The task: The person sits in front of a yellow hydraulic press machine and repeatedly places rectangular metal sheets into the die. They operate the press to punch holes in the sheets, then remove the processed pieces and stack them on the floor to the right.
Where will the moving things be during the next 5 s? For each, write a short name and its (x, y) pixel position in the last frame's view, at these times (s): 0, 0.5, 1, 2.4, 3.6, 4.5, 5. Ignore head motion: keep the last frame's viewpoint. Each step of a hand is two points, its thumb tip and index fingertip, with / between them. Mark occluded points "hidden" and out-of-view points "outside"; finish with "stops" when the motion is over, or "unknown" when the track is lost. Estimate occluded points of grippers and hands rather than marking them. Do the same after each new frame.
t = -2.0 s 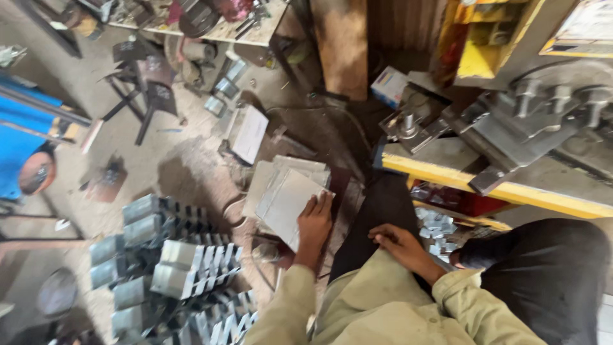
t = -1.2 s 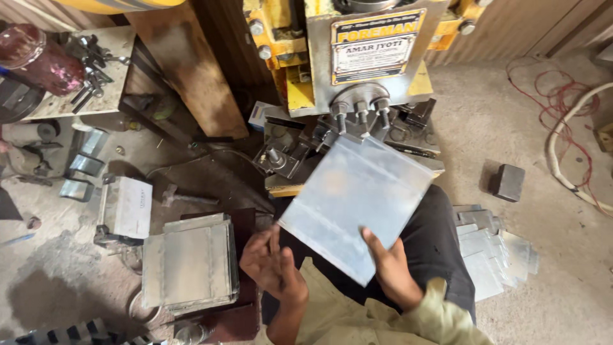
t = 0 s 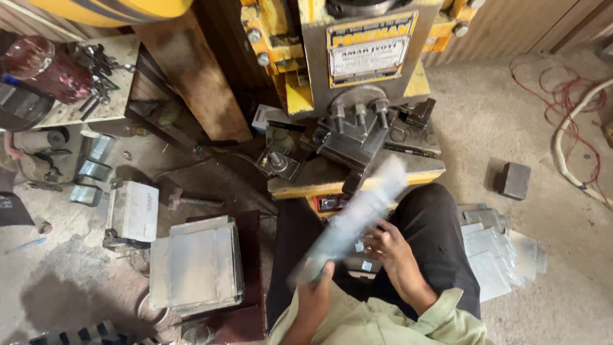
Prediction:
square galvanized metal sheet: (352, 220) (352, 199) (345, 202) (369, 210) (359, 188) (459, 217) (498, 260)
square galvanized metal sheet: (194, 267) (194, 267) (194, 267) (194, 267) (194, 267) (195, 249) (222, 239)
left hand: (330, 264)/(340, 253) (342, 233)/(340, 217) (340, 240)/(345, 230) (337, 245)/(349, 230) (346, 216)/(340, 202) (233, 252)/(224, 245) (230, 256)/(224, 246)
right hand: (389, 235)/(380, 223) (389, 190)/(384, 180) (399, 215)/(408, 186) (413, 207)/(389, 195) (391, 188)/(384, 182) (512, 251)/(492, 250) (496, 276)/(492, 272)

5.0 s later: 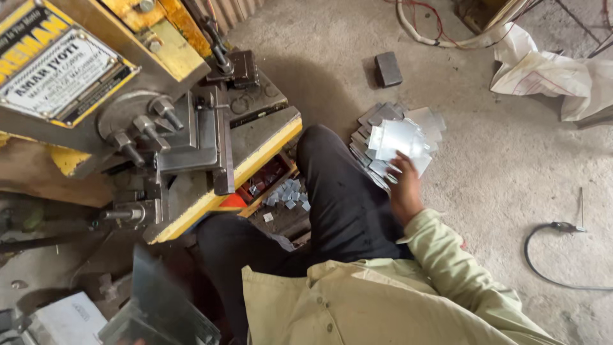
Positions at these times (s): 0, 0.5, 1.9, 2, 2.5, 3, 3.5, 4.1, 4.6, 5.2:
square galvanized metal sheet: (163, 305) hidden (216, 201) (216, 206) (252, 213) (218, 193) (213, 221) (209, 183) (221, 170) (248, 194)
right hand: (396, 162)/(394, 160) (283, 275)/(279, 290) (276, 184)/(262, 182) (288, 182)/(267, 186) (295, 201)/(291, 185) (270, 156)/(260, 149) (277, 181)/(245, 164) (255, 169)/(253, 154) (252, 157)/(247, 145) (281, 196)/(277, 179)

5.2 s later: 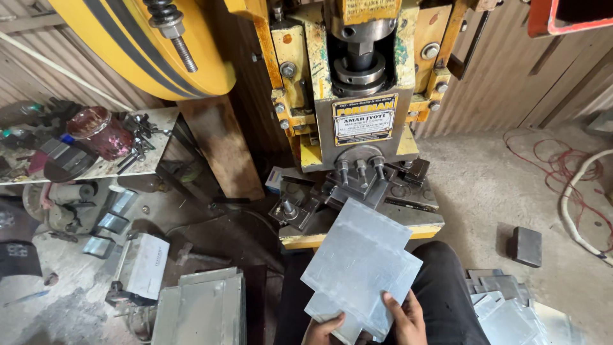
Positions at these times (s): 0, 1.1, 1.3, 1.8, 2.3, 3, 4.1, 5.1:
square galvanized metal sheet: (361, 271) (385, 251) (430, 273) outside stops
square galvanized metal sheet: (197, 314) (197, 314) (197, 314) (197, 314) (197, 314) (193, 333) (206, 340) (206, 340)
left hand: (339, 311)/(342, 293) (374, 284)/(388, 284) (421, 318)/(430, 315) outside (326, 327)/(321, 309) (250, 302)/(231, 288) (289, 166)/(290, 162) (381, 311)/(387, 307)
right hand: (387, 293)/(388, 278) (417, 258)/(409, 250) (464, 297)/(464, 279) outside (399, 298)/(395, 292) (323, 338)/(319, 336) (331, 321)/(327, 320) (382, 211)/(397, 200)

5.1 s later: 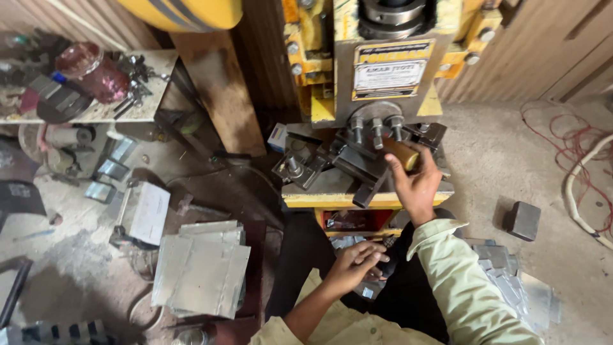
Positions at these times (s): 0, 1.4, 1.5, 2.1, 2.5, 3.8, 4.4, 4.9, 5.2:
square galvanized metal sheet: (201, 274) (201, 274) (201, 274) (201, 274) (180, 280) (317, 217) (375, 199) (380, 192) (378, 190)
small amber oil bottle with red cap: (399, 153) (348, 225) (340, 215) (302, 113) hidden hidden hidden hidden hidden
left hand: (376, 253)/(382, 251) (332, 219)/(332, 214) (320, 208)/(321, 202) (311, 111)/(305, 99) (216, 222)/(193, 218) (273, 269)/(255, 256) (322, 259)/(305, 241) (360, 235)/(376, 223) (361, 229)/(375, 217)
right hand: (388, 156)/(404, 145) (368, 219)/(344, 225) (370, 221)/(347, 225) (371, 250)/(368, 246) (362, 246)/(357, 245) (328, 271)/(327, 259) (389, 215)/(396, 204) (396, 210)/(402, 200) (394, 209)/(398, 199)

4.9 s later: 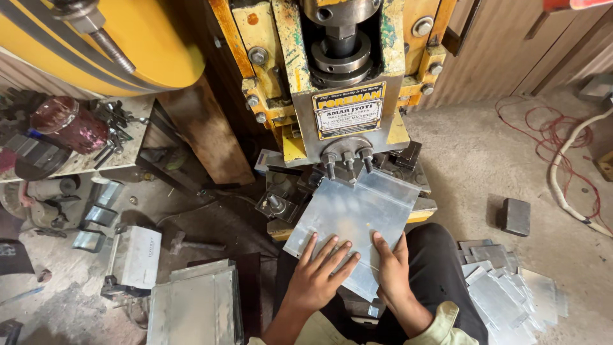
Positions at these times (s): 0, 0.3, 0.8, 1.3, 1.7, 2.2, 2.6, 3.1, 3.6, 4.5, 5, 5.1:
square galvanized metal sheet: (352, 230) (351, 228) (345, 237) (345, 273) (343, 238) (338, 239) (363, 254) (354, 217) (356, 245) (353, 247) stops
left hand: (343, 268)/(357, 254) (343, 261)/(356, 247) (335, 267)/(351, 253) (330, 309)/(322, 287) (332, 260)/(328, 243) (337, 269)/(333, 252) (341, 342)/(352, 312) (341, 257)/(353, 240) (343, 280)/(351, 267) (339, 281)/(333, 250) (334, 277)/(328, 248) (334, 278)/(327, 247)
right hand: (377, 236)/(382, 224) (375, 235)/(379, 223) (408, 237)/(383, 224) (378, 279)/(386, 258) (381, 226)/(384, 210) (381, 247)/(395, 214) (385, 274)/(392, 259) (381, 220)/(384, 206) (406, 240)/(378, 236) (386, 270)/(392, 249) (380, 257)/(390, 238) (380, 257)/(388, 239)

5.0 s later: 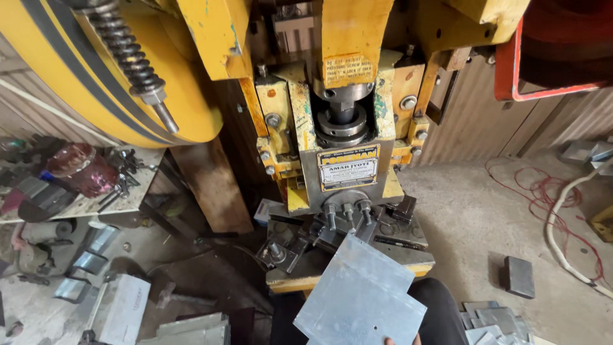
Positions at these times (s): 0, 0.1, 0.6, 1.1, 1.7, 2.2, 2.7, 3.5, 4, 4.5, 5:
square galvanized metal sheet: (359, 299) (358, 301) (352, 287) (354, 278) (412, 312) outside outside stops
square galvanized metal sheet: (184, 337) (184, 337) (184, 337) (184, 337) (184, 337) (334, 334) (305, 337) outside (337, 343) (359, 307) (360, 283)
left hand: (342, 336)/(335, 303) (342, 336)/(334, 303) (336, 331)/(331, 295) (336, 321)/(341, 292) (241, 340)/(224, 330) (251, 344)/(246, 332) outside outside (285, 330)/(283, 325) (305, 325)/(292, 306) (353, 325)/(368, 303)
right hand: (388, 317)/(398, 296) (388, 316)/(395, 297) (384, 287)/(384, 272) (385, 281)/(385, 268) (444, 328)/(441, 318) outside outside (362, 343)/(352, 342) outside/(387, 319) (384, 315)/(386, 299) (389, 300)/(384, 290)

